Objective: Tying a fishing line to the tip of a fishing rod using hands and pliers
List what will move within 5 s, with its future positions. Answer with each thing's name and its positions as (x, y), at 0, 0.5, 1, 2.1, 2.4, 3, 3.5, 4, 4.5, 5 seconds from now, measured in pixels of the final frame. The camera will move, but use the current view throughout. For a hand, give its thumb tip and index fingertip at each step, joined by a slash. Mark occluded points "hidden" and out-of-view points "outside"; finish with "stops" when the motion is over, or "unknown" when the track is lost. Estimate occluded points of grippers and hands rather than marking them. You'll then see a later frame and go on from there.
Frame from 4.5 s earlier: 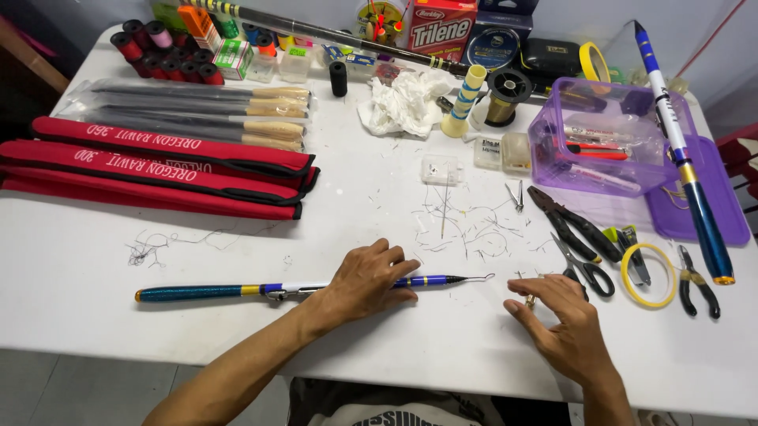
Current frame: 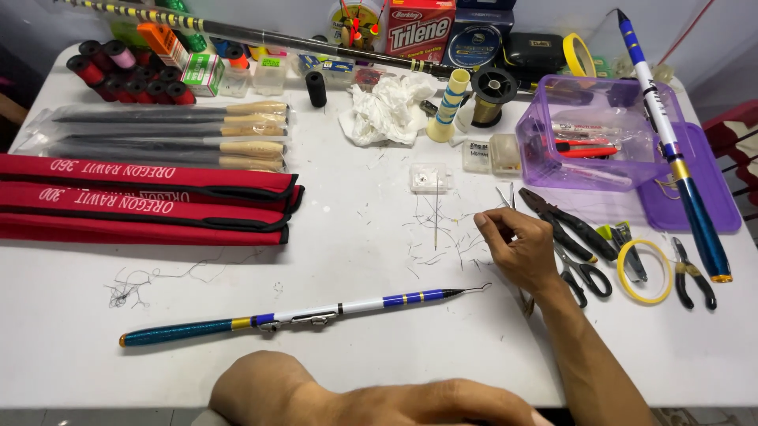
right hand: (479, 215)/(479, 226) (479, 218)/(481, 227) (480, 216)/(482, 224) (530, 241)/(531, 189) (544, 252)/(532, 191) (548, 238)/(534, 196) (530, 228)/(566, 217) (539, 234)/(568, 243) (545, 248)/(585, 263) (549, 252)/(597, 271)

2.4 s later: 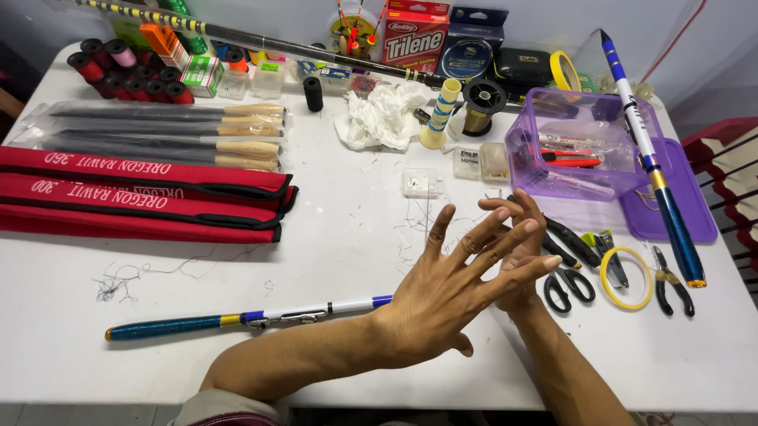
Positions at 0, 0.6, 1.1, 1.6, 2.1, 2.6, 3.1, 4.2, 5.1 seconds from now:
left hand: (462, 352)/(553, 264) (473, 328)/(533, 235) (472, 327)/(494, 240) (474, 339)/(488, 256) (478, 366)/(496, 288) (474, 370)/(498, 298) (474, 376)/(508, 301) (469, 368)/(493, 290) (366, 200)/(359, 209)
right hand: (528, 253)/(518, 195) (532, 240)/(520, 201) (516, 230)/(549, 219) (524, 236)/(551, 244) (529, 249)/(566, 262) (533, 253)/(577, 270) (538, 253)/(581, 270) (515, 241)/(544, 228) (495, 222)/(490, 228)

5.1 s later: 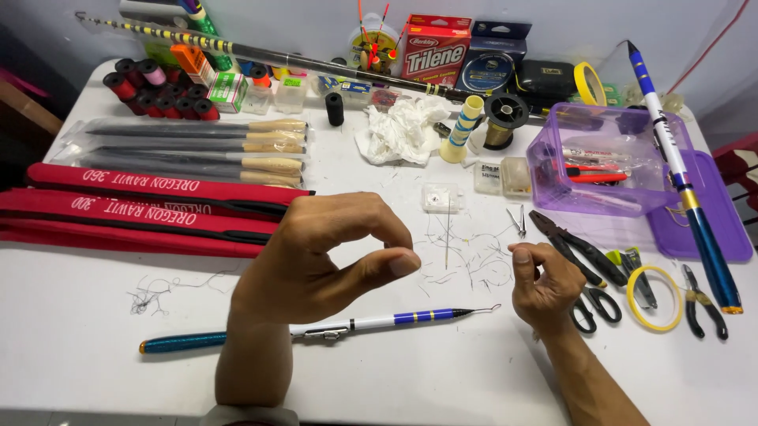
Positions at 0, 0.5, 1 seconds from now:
thin clear fishing line: (464, 251) (457, 228) (464, 216)
left hand: (411, 258)/(402, 261) (391, 213)/(393, 211) (414, 187)/(412, 191)

